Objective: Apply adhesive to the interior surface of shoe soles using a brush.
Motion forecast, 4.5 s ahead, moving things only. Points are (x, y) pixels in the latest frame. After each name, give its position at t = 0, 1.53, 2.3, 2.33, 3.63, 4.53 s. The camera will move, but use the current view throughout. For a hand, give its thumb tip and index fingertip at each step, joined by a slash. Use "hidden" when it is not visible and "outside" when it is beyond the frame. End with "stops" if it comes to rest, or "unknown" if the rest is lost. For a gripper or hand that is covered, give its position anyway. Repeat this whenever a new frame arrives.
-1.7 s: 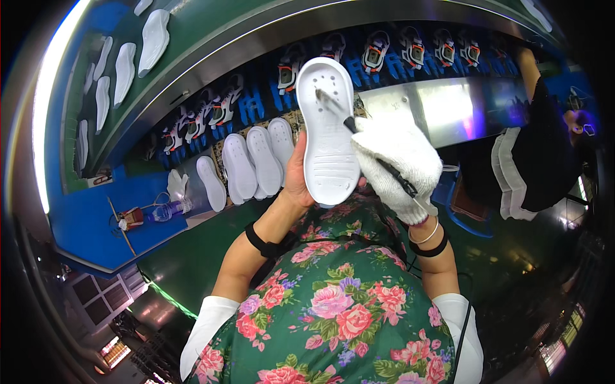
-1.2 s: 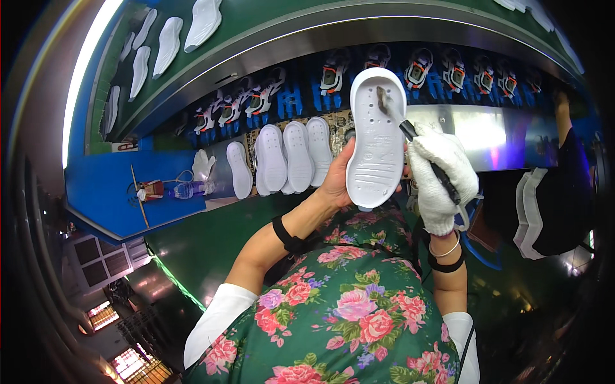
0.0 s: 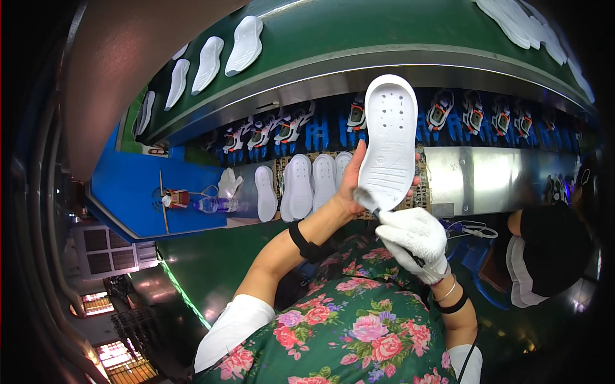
black-handled glue brush: (384, 219) (392, 218) (407, 206) (410, 201) (466, 220) (401, 200)
white shoe sole: (388, 142) (414, 152) (417, 154) (416, 153) (453, 186) (453, 186)
left hand: (355, 134)/(406, 137) (377, 122)/(424, 138) (380, 131)/(420, 142) (380, 131)/(417, 142) (415, 188)/(415, 182) (208, 54)/(203, 55)
right hand: (390, 236)/(384, 231) (401, 235)/(400, 225) (405, 233)/(407, 222) (405, 233)/(407, 222) (473, 227)/(475, 218) (410, 204)/(412, 193)

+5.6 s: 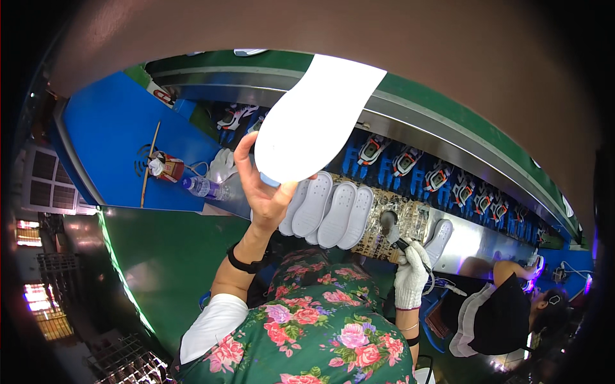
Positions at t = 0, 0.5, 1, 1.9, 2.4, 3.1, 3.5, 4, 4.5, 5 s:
black-handled glue brush: (402, 245) (406, 248) (409, 247) (418, 256) (430, 265) (438, 267) (435, 261) (448, 268) stops
white shoe sole: (312, 117) (311, 69) (310, 38) stops
white shoe sole: (312, 204) (312, 204) (312, 204) (320, 196) (428, 78) (434, 67) stops
white shoe sole: (336, 214) (336, 214) (336, 214) (336, 214) (336, 214) (336, 214) (349, 217) (477, 117) (482, 111) (486, 104)
left hand: (296, 176)/(253, 129) (291, 52)/(268, 49) (278, 106)/(264, 85) (331, 201)/(315, 169) (445, 82)/(428, 34) (378, 166)/(385, 146) (359, 213)/(352, 176) (489, 109)/(483, 69) (482, 112)/(478, 83) (366, 227)/(370, 195)
right hand: (412, 251)/(413, 242) (413, 253)/(416, 245) (417, 252)/(419, 243) (426, 263)/(427, 255) (435, 272)/(438, 264) (442, 273)/(445, 266) (440, 268)/(443, 261) (453, 275)/(456, 267) stops

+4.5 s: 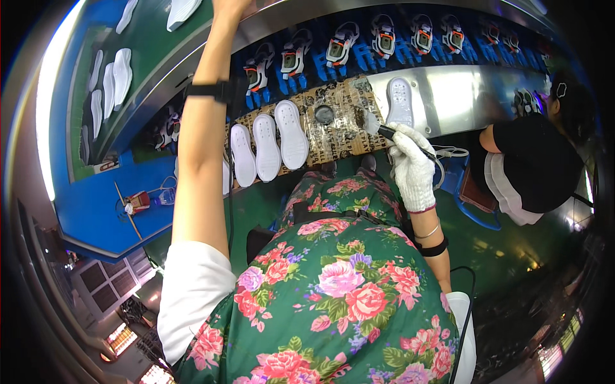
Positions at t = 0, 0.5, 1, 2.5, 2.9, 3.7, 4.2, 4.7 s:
black-handled glue brush: (387, 132) (382, 133) (396, 134) (408, 120) (411, 115) (420, 114) (429, 103) (427, 94)
white shoe sole: (291, 133) (290, 130) (297, 104) outside stops
white shoe sole: hidden hidden hidden outside outside outside (351, 110) (373, 106)
left hand: outside (310, 137)/(289, 108) (300, 114)/(288, 94) outside outside outside (343, 119)/(357, 107) (334, 81)/(377, 80)
right hand: (400, 138)/(399, 127) (395, 138)/(394, 128) (407, 140)/(406, 131) (415, 125)/(413, 115) (415, 119)/(414, 110) (424, 117)/(422, 109) (439, 114)/(434, 100) (430, 109)/(430, 93)

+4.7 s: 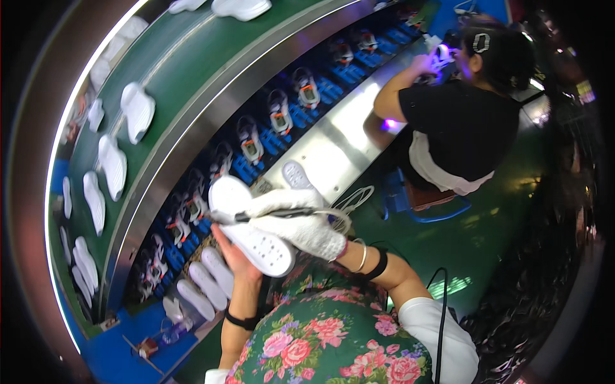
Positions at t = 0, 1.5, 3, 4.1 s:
black-handled glue brush: (252, 216) (249, 220) (266, 251) (274, 266)
white shoe sole: (250, 227) (247, 231) (216, 214) (259, 215)
left hand: (211, 227)/(242, 203) (213, 231)/(240, 204) (180, 230)/(216, 192) (215, 194)/(273, 194)
right hand: (260, 226)/(255, 212) (267, 242)/(259, 235) (284, 254)/(281, 252) (293, 278)/(280, 276)

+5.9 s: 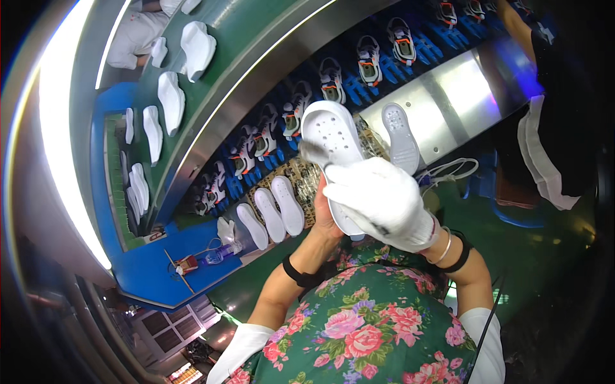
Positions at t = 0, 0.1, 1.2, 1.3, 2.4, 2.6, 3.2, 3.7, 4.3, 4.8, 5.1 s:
black-handled glue brush: (325, 165) (327, 172) (351, 172) (349, 176) (364, 204) (357, 212) (368, 198) (394, 200) (394, 158) (398, 183) (425, 191)
white shoe sole: (336, 158) (334, 162) (314, 135) (314, 134) (327, 129) (334, 132) (365, 142) (368, 133) (371, 138) (369, 117) (374, 111)
left hand: (314, 173)/(355, 160) (310, 174)/(351, 160) (284, 150)/(338, 118) (285, 149)/(340, 118) (283, 137)/(347, 106) (285, 132)/(356, 109) (329, 122)/(379, 122) (333, 118)/(385, 119) (341, 130)/(383, 124) (326, 107)/(388, 99) (332, 100)/(387, 96)
right hand: (353, 198)/(338, 182) (355, 201)/(345, 183) (365, 199)/(361, 192) (363, 203)/(358, 197) (377, 219)/(370, 209) (377, 224)/(373, 221) (388, 226)/(376, 219) (408, 202)/(402, 192) (412, 177)/(407, 165) (408, 196)/(405, 185) (440, 185)/(435, 172)

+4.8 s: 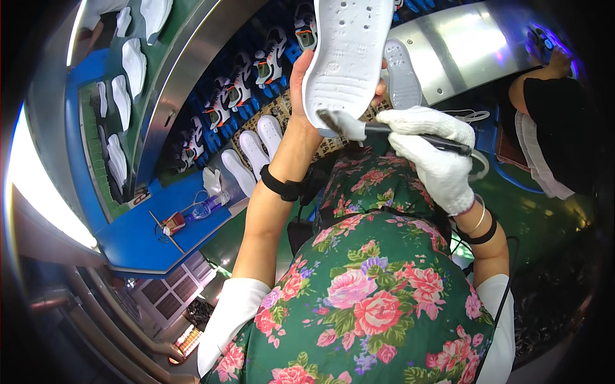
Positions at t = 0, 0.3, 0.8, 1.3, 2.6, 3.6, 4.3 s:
black-handled glue brush: (380, 130) (411, 141) (410, 57) (471, 48) (431, 111) (402, 108) (393, 94)
white shoe sole: (347, 58) (353, 51) (341, 41) (337, 42) outside outside hidden
left hand: (298, 47)/(370, 39) (304, 40)/(369, 36) (313, 42)/(343, 24) (302, 51)/(342, 30) (255, 29)/(274, 17) outside outside
right hand: (391, 145)/(388, 133) (429, 136)/(423, 121) (443, 73)/(435, 49) (496, 67)/(489, 46) (444, 117)/(442, 105) (410, 115)/(410, 106) (398, 103)/(398, 96)

